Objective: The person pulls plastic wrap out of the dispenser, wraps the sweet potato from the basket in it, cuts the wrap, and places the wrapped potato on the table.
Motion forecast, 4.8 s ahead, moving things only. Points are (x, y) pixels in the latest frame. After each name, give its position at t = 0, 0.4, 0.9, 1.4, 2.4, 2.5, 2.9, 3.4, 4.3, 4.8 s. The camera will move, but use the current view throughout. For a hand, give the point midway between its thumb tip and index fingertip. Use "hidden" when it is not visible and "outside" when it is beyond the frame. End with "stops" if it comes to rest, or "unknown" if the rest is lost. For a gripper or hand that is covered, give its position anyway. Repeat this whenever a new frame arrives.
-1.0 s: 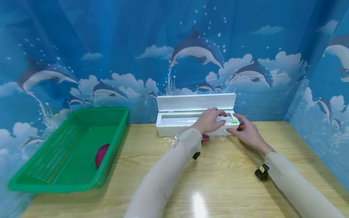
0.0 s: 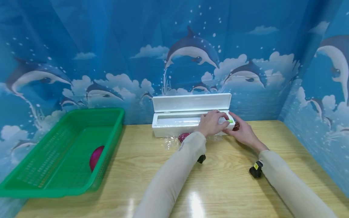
green cutter slider: (231, 121) (230, 121) (228, 121) (227, 121) (216, 122) (215, 122) (213, 122) (197, 123) (182, 124) (173, 124)
left hand: (229, 121) (227, 122) (225, 121) (224, 121) (214, 123) (213, 123) (211, 123) (195, 123) (181, 124) (171, 125)

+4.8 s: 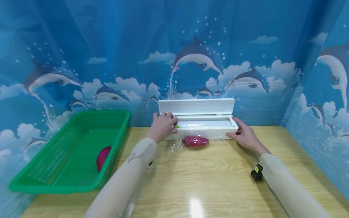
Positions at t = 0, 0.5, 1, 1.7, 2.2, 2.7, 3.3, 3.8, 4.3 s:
purple sweet potato: (196, 142) (196, 142) (196, 142) (196, 142) (196, 142) (196, 142) (196, 142) (198, 144) (201, 147)
green cutter slider: (178, 126) (173, 126) (165, 127) (161, 126) hidden hidden (162, 126) stops
clear plastic wrap sheet: (196, 140) (196, 140) (196, 140) (196, 140) (196, 140) (199, 141) (202, 145) (208, 146) (211, 148)
left hand: (176, 128) (172, 128) (164, 127) (160, 128) (176, 128) (178, 132) (177, 148) (197, 145) (197, 150)
right hand: (229, 125) (229, 125) (229, 125) (229, 125) (229, 126) (229, 132) (234, 141) (223, 150) (226, 147)

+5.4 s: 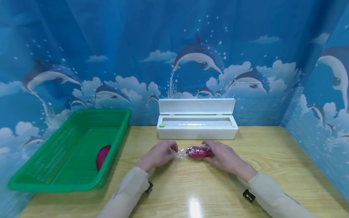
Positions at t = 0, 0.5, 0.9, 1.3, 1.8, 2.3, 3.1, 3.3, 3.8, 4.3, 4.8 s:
purple sweet potato: (198, 153) (196, 154) (195, 155) (195, 153) (194, 152) (194, 152) (237, 143) (249, 142) (266, 138) (271, 136) (272, 137)
clear plastic wrap sheet: (192, 153) (195, 152) (195, 155) (195, 153) (194, 152) (194, 152) (238, 143) (250, 142) (266, 138) (272, 136) (272, 137)
left hand: (177, 155) (189, 148) (192, 155) (192, 153) (190, 150) (180, 134) (185, 132) stops
right hand: (204, 153) (199, 155) (199, 155) (199, 153) (200, 152) (197, 153) (241, 145) (252, 144) (268, 139) (273, 136) (272, 135)

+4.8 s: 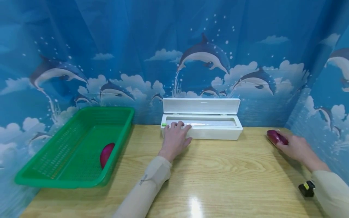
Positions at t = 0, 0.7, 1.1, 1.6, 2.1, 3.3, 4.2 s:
left hand: (191, 132) (191, 132) (191, 133) (191, 133) (190, 132) (176, 120) (168, 117)
right hand: (277, 137) (279, 136) (281, 136) (275, 132) (259, 132) (227, 121) (230, 119)

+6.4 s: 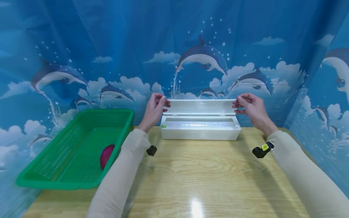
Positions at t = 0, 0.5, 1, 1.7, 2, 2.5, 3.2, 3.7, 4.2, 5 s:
clear plastic wrap sheet: (200, 110) (200, 108) (200, 104) (200, 100) (200, 98) (201, 98) (204, 106) (204, 120) (204, 133) (202, 146)
left hand: (164, 96) (163, 92) (161, 87) (160, 80) (159, 78) (159, 77) (158, 90) (158, 111) (161, 133) (165, 158)
right hand: (238, 97) (239, 91) (241, 85) (243, 77) (244, 75) (247, 73) (253, 85) (256, 106) (252, 133) (242, 164)

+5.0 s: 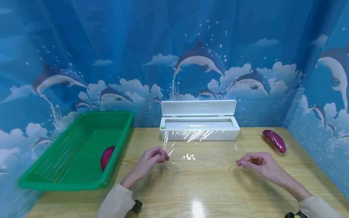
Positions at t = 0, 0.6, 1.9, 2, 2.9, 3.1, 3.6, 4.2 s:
clear plastic wrap sheet: (201, 147) (203, 155) (197, 158) stops
left hand: (164, 158) (170, 171) (170, 169) (168, 167) (128, 137) (118, 136) (108, 151) (101, 160)
right hand: (241, 164) (236, 161) (230, 161) (229, 162) (228, 166) (228, 166) unknown

